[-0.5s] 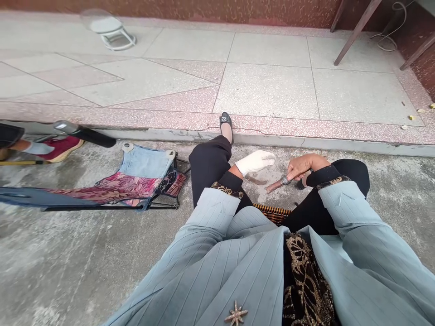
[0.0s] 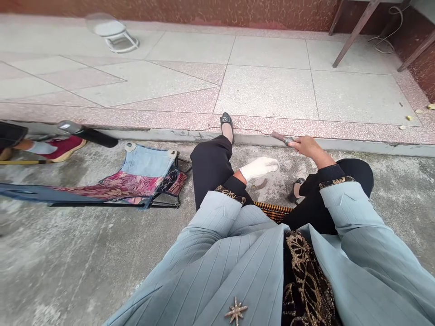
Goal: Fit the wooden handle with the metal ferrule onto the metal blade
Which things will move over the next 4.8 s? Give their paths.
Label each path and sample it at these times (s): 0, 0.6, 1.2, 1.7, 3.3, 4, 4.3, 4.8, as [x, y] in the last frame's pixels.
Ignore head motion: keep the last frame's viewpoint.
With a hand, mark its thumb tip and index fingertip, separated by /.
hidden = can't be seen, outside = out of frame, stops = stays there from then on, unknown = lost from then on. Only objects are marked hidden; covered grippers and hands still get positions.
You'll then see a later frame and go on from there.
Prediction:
reddish wooden handle with metal ferrule: [287, 140] [285, 139] [277, 181] [281, 154] [278, 158] [299, 173] [275, 149] [262, 163]
crooked grey-brown wooden stick: [260, 185] [261, 184] [259, 185] [263, 182] hidden [261, 183] [262, 178] [262, 170]
right hand: [286, 144]/[295, 150] [290, 143]/[293, 151] [285, 178]/[296, 179] [283, 158]/[293, 160] [285, 162]/[292, 166] [292, 180]/[300, 174] [281, 153]/[286, 159] [270, 152]/[265, 149]

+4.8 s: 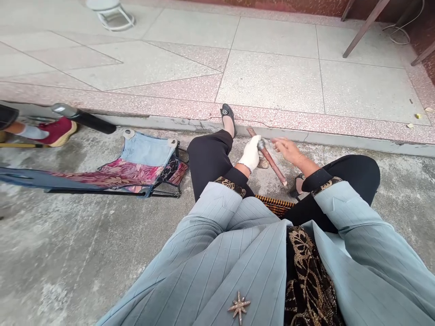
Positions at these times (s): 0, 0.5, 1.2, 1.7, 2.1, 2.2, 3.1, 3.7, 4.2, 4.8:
reddish wooden handle with metal ferrule: [267, 157] [255, 164] [266, 160] [276, 169] [282, 182] stops
crooked grey-brown wooden stick: [264, 164] [273, 163] [289, 150] [285, 152] [293, 138] [293, 141] [285, 146] [295, 140] [285, 154] [288, 146]
left hand: [259, 135]/[262, 142] [255, 131]/[264, 143] [264, 140]/[263, 144] [275, 148]/[276, 148] unknown
right hand: [273, 146]/[268, 142] [275, 169]/[268, 165] [279, 148]/[275, 137] [278, 146]/[275, 143] [286, 142]/[284, 137] [286, 143]/[283, 139] [281, 153]/[273, 145] [290, 143]/[289, 139] [282, 160]/[273, 153] [283, 148]/[281, 138]

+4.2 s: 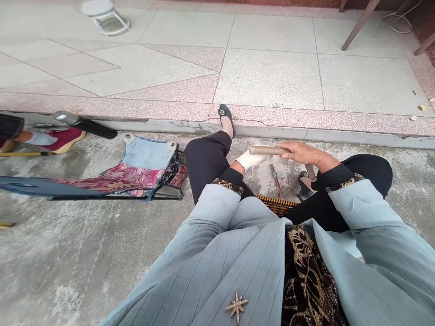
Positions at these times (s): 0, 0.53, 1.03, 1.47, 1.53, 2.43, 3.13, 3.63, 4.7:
crooked grey-brown wooden stick: [284, 152] [287, 143] [285, 155] [278, 147] [284, 137] [285, 141] [284, 162] [307, 115] [295, 129]
left hand: [267, 147]/[269, 149] [271, 154]/[272, 156] [272, 157]/[273, 156] [270, 145]/[269, 148] [274, 148]/[272, 150] [264, 146]/[263, 149] [266, 149]/[267, 152] [280, 161]/[278, 163] [274, 151]/[274, 153]
right hand: [281, 158]/[272, 151] [282, 146]/[280, 135] [285, 157]/[282, 155] [279, 152]/[270, 143] [283, 141]/[275, 129] [283, 145]/[275, 135] [282, 166]/[276, 167] [301, 117]/[300, 109] [291, 135]/[286, 124]

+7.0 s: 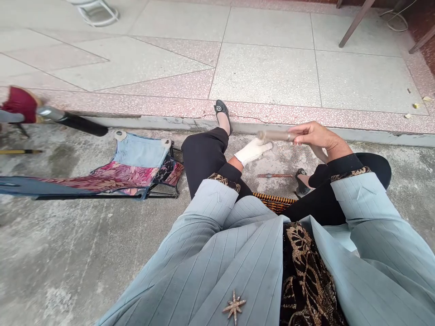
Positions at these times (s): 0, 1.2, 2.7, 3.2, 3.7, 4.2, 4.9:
crooked grey-brown wooden stick: [294, 138] [291, 133] [288, 131] [287, 131] [286, 131] [294, 138] [296, 122]
right hand: [294, 141]/[286, 133] [289, 138]/[282, 129] [286, 138]/[281, 121] unknown

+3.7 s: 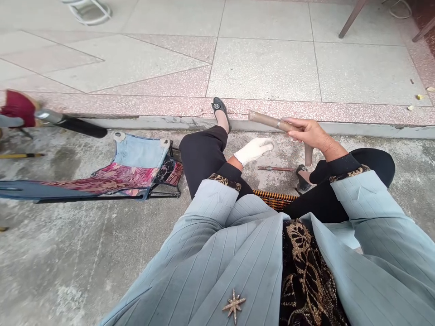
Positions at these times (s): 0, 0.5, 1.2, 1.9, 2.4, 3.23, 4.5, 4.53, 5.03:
crooked grey-brown wooden stick: [285, 127] [294, 134] [295, 117] [284, 154] [302, 109] [283, 156] [284, 139] [288, 130] [301, 122]
right hand: [289, 135]/[281, 121] [293, 137]/[287, 128] [293, 123]/[288, 108] [287, 156]/[276, 153] [300, 115]/[297, 100] [286, 161]/[273, 156] [289, 145]/[277, 133] [291, 137]/[281, 123] [298, 125]/[296, 114]

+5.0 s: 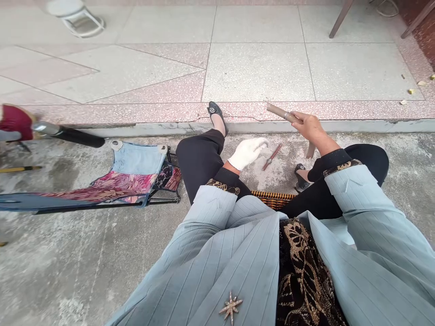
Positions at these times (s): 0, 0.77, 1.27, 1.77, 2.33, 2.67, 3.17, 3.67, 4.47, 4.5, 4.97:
crooked grey-brown wooden stick: [296, 120] [294, 110] [286, 144] [300, 102] [285, 153] [296, 108] [293, 125] [280, 165] [287, 138] [287, 141] [288, 120]
left hand: [263, 146]/[268, 147] [269, 148]/[272, 152] [262, 147]/[264, 146] [271, 149]/[274, 152] [258, 142]/[261, 141] [266, 144]/[267, 148] [259, 138]/[263, 140] [255, 129]/[258, 136] [270, 150]/[270, 151] [269, 149]/[269, 150] unknown
right hand: [293, 124]/[291, 113] [292, 117]/[288, 103] [285, 151]/[280, 148] [298, 107]/[294, 93] [286, 157]/[280, 154] [298, 120]/[288, 104] [291, 129]/[288, 122] [290, 167]/[275, 164] [289, 143]/[283, 137] [289, 146]/[282, 141] [291, 130]/[281, 117]

